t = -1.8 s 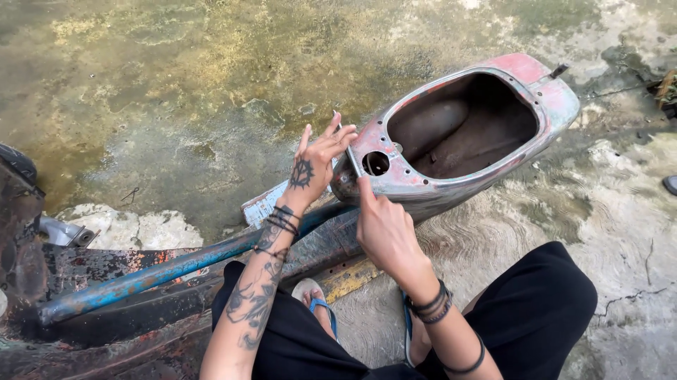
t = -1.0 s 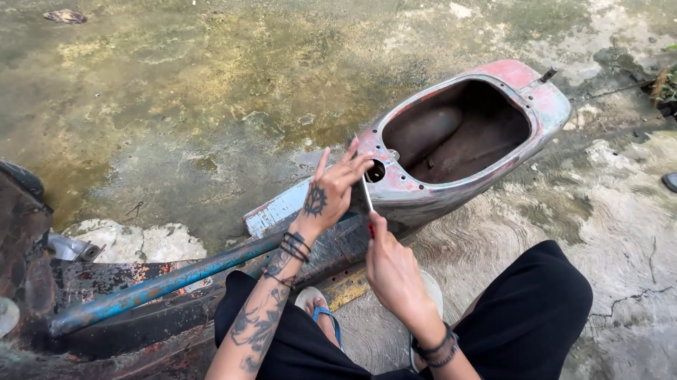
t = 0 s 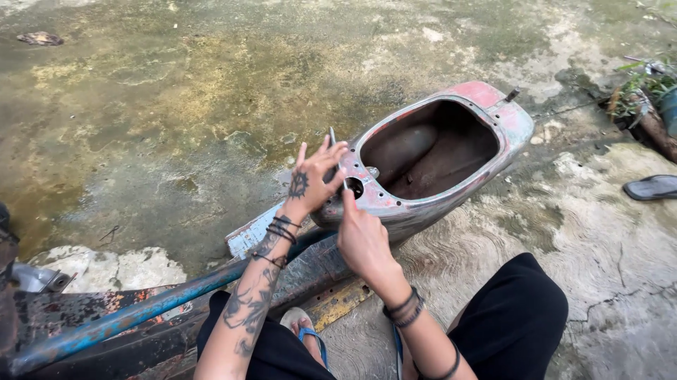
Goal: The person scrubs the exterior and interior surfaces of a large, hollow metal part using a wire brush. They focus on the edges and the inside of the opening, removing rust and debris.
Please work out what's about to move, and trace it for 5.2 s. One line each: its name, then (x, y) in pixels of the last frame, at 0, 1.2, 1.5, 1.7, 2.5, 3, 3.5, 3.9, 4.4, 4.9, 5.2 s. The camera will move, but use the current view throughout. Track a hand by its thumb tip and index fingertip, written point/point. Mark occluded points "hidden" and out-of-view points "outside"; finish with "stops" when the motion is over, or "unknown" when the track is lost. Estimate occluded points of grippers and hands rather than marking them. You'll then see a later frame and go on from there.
wire brush with red handle: (345, 186) (403, 195) (407, 240) (410, 222) (397, 230) (390, 217) (383, 259) (377, 196) (385, 169) (380, 198) (364, 166)
left hand: (347, 170)/(348, 151) (404, 175)/(402, 159) (411, 223)/(417, 199) (417, 203)/(423, 182) (402, 210)/(413, 187) (393, 202)/(405, 185) (390, 239)/(396, 234) (384, 178)/(386, 178) (389, 147)/(388, 159) (385, 182)/(378, 187) (372, 147)/(368, 154)
right hand: (348, 221)/(345, 202) (406, 221)/(406, 209) (408, 278)/(410, 249) (406, 253)/(412, 229) (391, 267)/(396, 239) (389, 258)/(392, 227) (378, 290)/(386, 263) (378, 226)/(377, 205) (386, 190)/(384, 173) (388, 227)/(382, 206) (368, 189)/(366, 170)

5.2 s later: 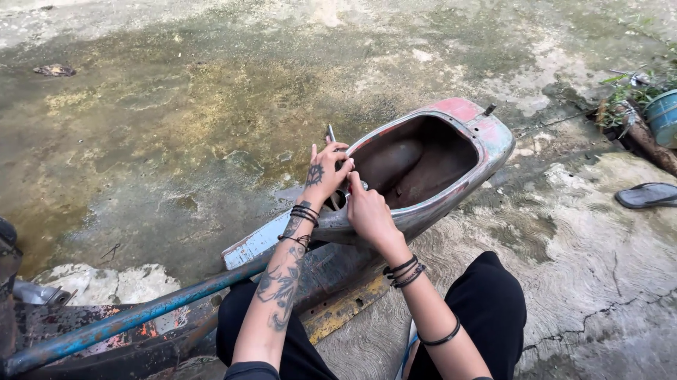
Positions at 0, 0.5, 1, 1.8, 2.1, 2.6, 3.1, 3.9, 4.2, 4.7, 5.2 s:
wire brush with red handle: (347, 177) (372, 239) (346, 178) (342, 221) (322, 193) (330, 229) (329, 200) (324, 196) (324, 173) (347, 179) (364, 169)
left hand: (354, 160)/(351, 167) (376, 222)/(368, 226) (350, 160)/(348, 168) (342, 204)/(342, 206) (321, 175)/(322, 180) (329, 214)/(331, 216) (330, 181)/(329, 186) (325, 179)/(323, 188) (326, 155)/(325, 162) (331, 161)/(329, 164) (338, 150)/(332, 152)
right hand: (350, 198)/(348, 180) (377, 269)/(370, 249) (349, 196)/(349, 182) (348, 245)/(341, 234) (320, 212)/(318, 202) (335, 257)/(332, 240) (331, 218)/(331, 203) (325, 220)/(323, 202) (323, 185)/(324, 175) (357, 198)/(351, 180) (363, 177)/(378, 179)

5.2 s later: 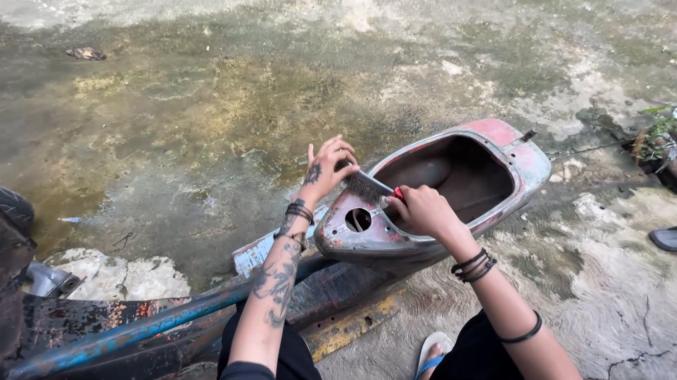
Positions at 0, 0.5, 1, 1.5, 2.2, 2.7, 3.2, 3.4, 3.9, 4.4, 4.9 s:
wire brush with red handle: (388, 190) (393, 207) (414, 249) (405, 219) (391, 223) (402, 234) (404, 255) (393, 260) (411, 239) (415, 238) (389, 204)
left hand: (363, 167)/(355, 167) (371, 179)/(364, 176) (391, 220)/(383, 217) (381, 189)/(376, 184) (372, 173)/(374, 176) (377, 188)/(382, 185) (377, 206)/(381, 196) (380, 204)/(383, 191) (347, 206)/(339, 179) (345, 211)/(320, 184) (343, 211)/(326, 183)
right hand: (387, 199)/(403, 202) (393, 221)/(409, 221) (419, 269)/(436, 267) (406, 233)/(421, 232) (390, 253)/(395, 220) (433, 278)/(415, 240) (408, 274)/(412, 249) (397, 279)/(400, 265) (416, 259)/(403, 234) (421, 257)/(408, 229) (393, 221)/(381, 195)

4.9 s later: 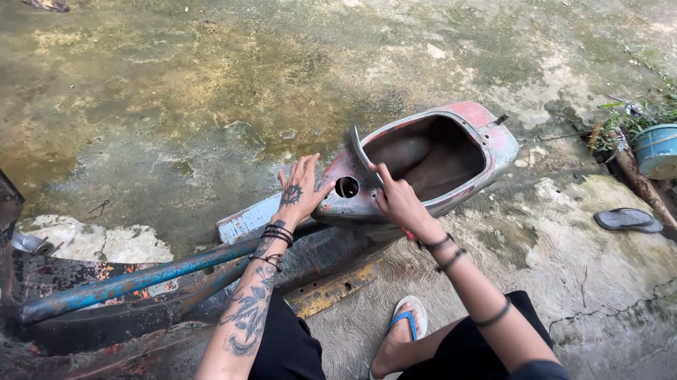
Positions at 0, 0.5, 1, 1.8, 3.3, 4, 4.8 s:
wire brush with red handle: (378, 177) (373, 169) (375, 172) (391, 189) (387, 167) (399, 144) (311, 168)
left hand: (333, 183)/(318, 156) (330, 181)/(316, 161) (316, 156)/(313, 148) (324, 156)/(316, 146) (318, 194)/(323, 189) (328, 202)/(334, 187) (303, 154)/(296, 154)
right hand: (380, 193)/(371, 169) (375, 184)/(367, 161) (377, 188)/(370, 165) (393, 204)/(384, 180) (390, 177)/(390, 167) (399, 151)/(402, 146) (330, 226)/(321, 183)

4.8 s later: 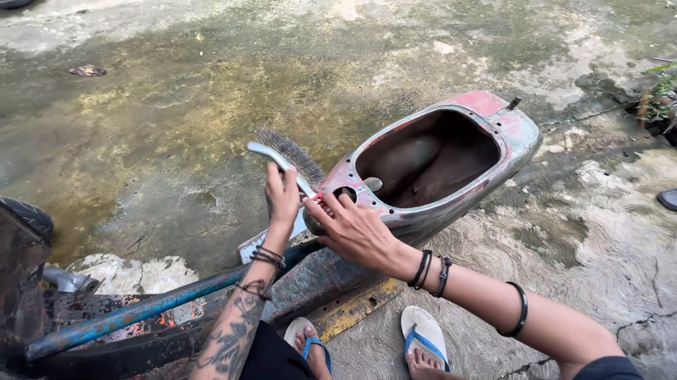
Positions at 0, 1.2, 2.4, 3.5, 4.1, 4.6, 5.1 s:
wire brush with red handle: (299, 182) (322, 173) (331, 183) (331, 177) (338, 180) (328, 186) (341, 176)
left hand: (293, 169)/(288, 170) (346, 163)/(332, 161) (367, 187)/(346, 180) (365, 175)/(345, 171) (362, 175)/(348, 173) (351, 170)/(333, 170) (357, 152)/(342, 150)
right hand: (322, 239)/(304, 195) (408, 196)/(412, 197) stops

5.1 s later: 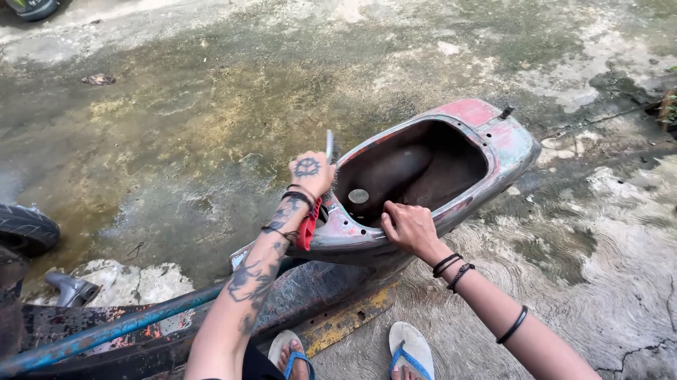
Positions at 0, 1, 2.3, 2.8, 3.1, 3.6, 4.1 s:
wire brush with red handle: (319, 192) (369, 198) (363, 207) (412, 237) (325, 229) (308, 227) (362, 345)
left hand: (336, 168)/(322, 166) (334, 172)/(326, 202) (265, 189)/(258, 178) (227, 189)/(226, 183) (211, 197)/(208, 189) (200, 207)/(196, 200) (180, 214)/(180, 208)
right hand: (383, 218)/(391, 218) (366, 200)/(374, 194) (357, 204)/(364, 200) (404, 237)/(410, 240) (316, 228)/(325, 221) (307, 234)/(306, 217) (354, 356)/(365, 341)

